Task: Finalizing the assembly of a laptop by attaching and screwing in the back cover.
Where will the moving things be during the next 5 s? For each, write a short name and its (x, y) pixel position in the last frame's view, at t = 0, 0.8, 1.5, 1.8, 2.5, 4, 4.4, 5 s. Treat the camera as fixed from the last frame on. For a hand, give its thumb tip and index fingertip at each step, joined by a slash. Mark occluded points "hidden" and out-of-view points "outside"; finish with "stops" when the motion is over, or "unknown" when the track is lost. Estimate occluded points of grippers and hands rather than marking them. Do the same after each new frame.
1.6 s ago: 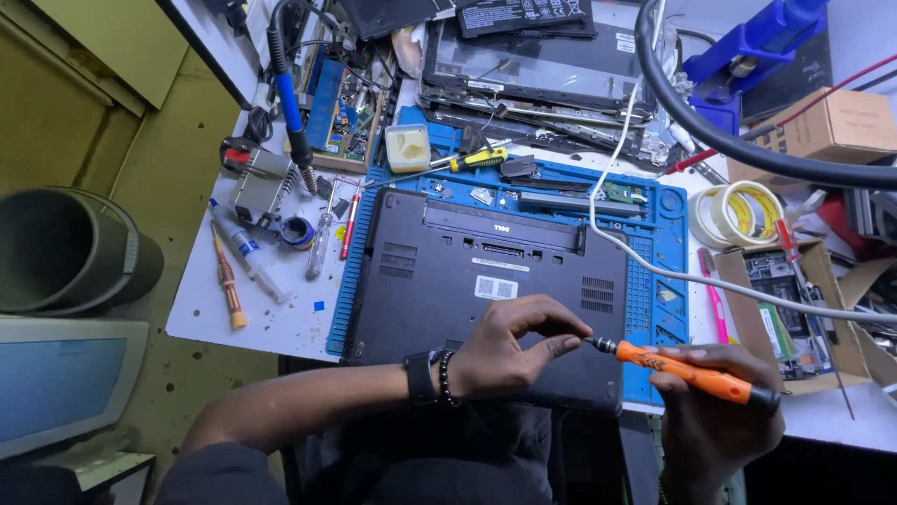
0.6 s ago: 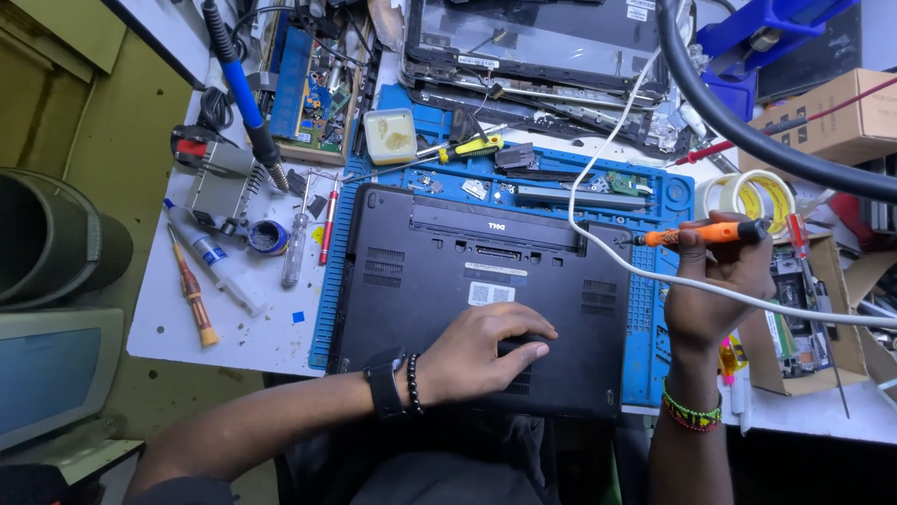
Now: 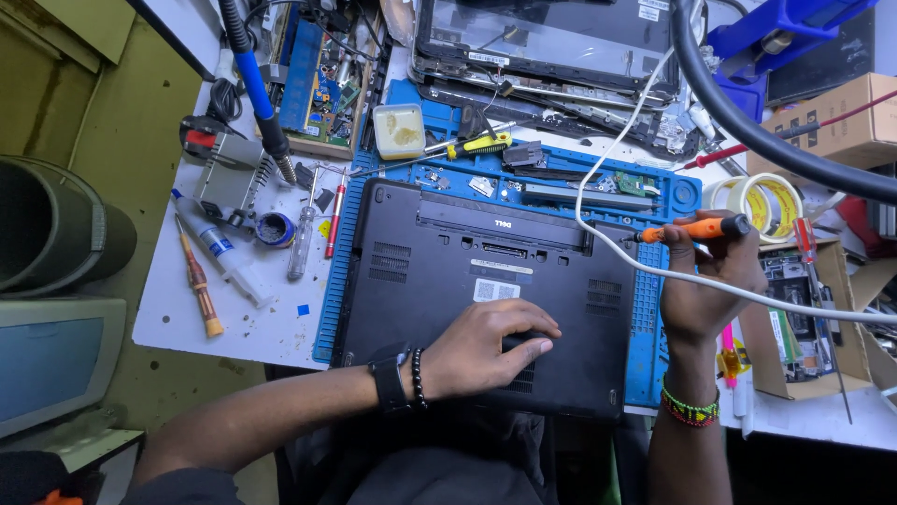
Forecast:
orange screwdriver with black cap: (684, 231) (677, 212) (673, 220) (687, 223) (683, 209) (687, 227) (678, 221) (672, 236)
left hand: (547, 342)/(558, 335) (651, 233)/(649, 228) (618, 234)/(671, 221) (638, 233)/(649, 240) (649, 222)/(659, 229) (654, 235)/(671, 227) (660, 241)/(662, 233) (657, 250)/(689, 231)
right hand: (673, 219)/(699, 215) (653, 209)/(681, 224) (708, 219)/(701, 194) (669, 208)/(716, 244) (668, 224)/(729, 217) (699, 242)/(686, 219) (653, 222)/(719, 230) (681, 231)/(738, 240)

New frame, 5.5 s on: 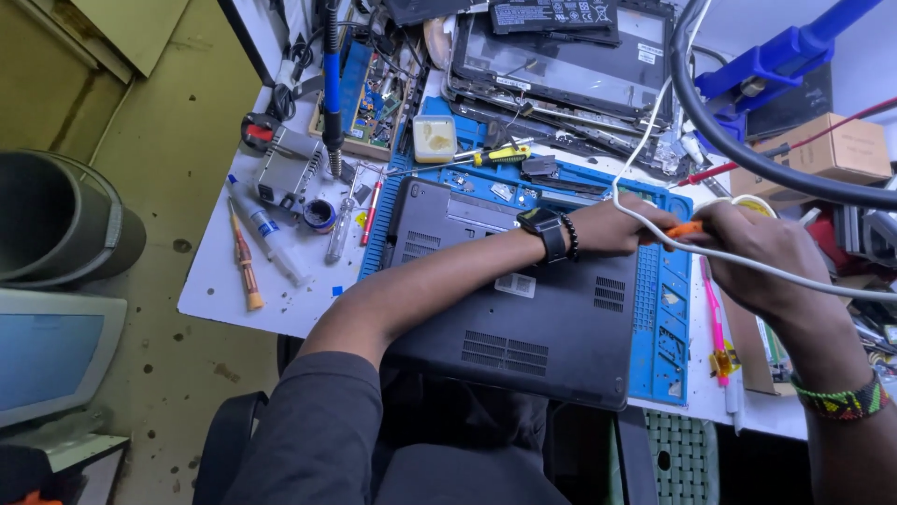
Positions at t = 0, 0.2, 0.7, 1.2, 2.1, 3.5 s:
left hand: (653, 240)/(678, 242) (669, 242)/(685, 232) (653, 234)/(668, 243) (660, 236)/(677, 237) (661, 240)/(697, 230) (654, 236)/(657, 245)
right hand: (685, 238)/(707, 227) (685, 225)/(733, 230) (685, 234)/(714, 226) (700, 235)/(696, 203) (682, 254)/(692, 220) (695, 230)/(692, 223)

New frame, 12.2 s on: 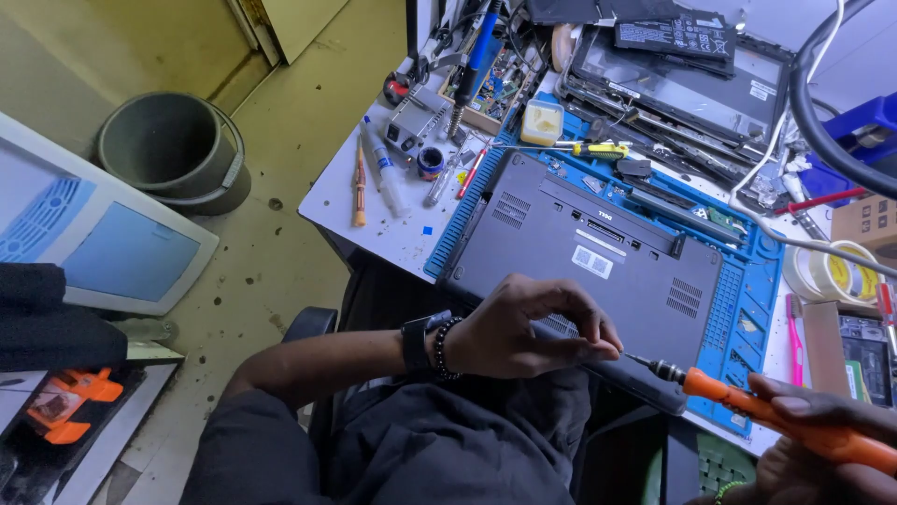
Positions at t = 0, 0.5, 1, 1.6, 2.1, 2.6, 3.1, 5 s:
orange screwdriver with black cap: (764, 411) (748, 403) (706, 395) (709, 355) (713, 338) (731, 339) (752, 343) hidden
left hand: (602, 368)/(599, 336) (604, 357)/(597, 334) (601, 336)/(595, 314) (587, 332)/(581, 329) (579, 323)/(580, 315) (581, 325)/(580, 312) (587, 329)/(572, 316) (705, 347)/(700, 356)
right hand: (804, 443)/(790, 394) (782, 434)/(750, 396) (779, 444)/(715, 392) (775, 346)/(805, 386) (724, 343)/(799, 324) (736, 350)/(795, 332) (770, 345)/(813, 343) unknown

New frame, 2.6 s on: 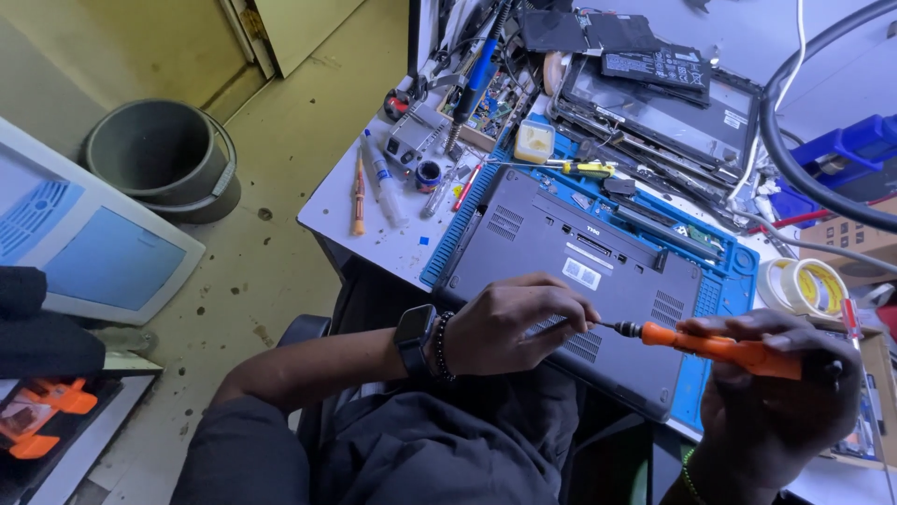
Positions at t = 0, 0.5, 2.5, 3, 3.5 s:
orange screwdriver with black cap: (722, 348) (741, 352) hidden hidden hidden
left hand: (581, 335)/(581, 322) (587, 338)/(575, 325) (692, 361)/(687, 370) (703, 373)/(705, 371) (722, 375)/(724, 374)
right hand: (726, 359)/(780, 341) (757, 354)/(796, 352) unknown

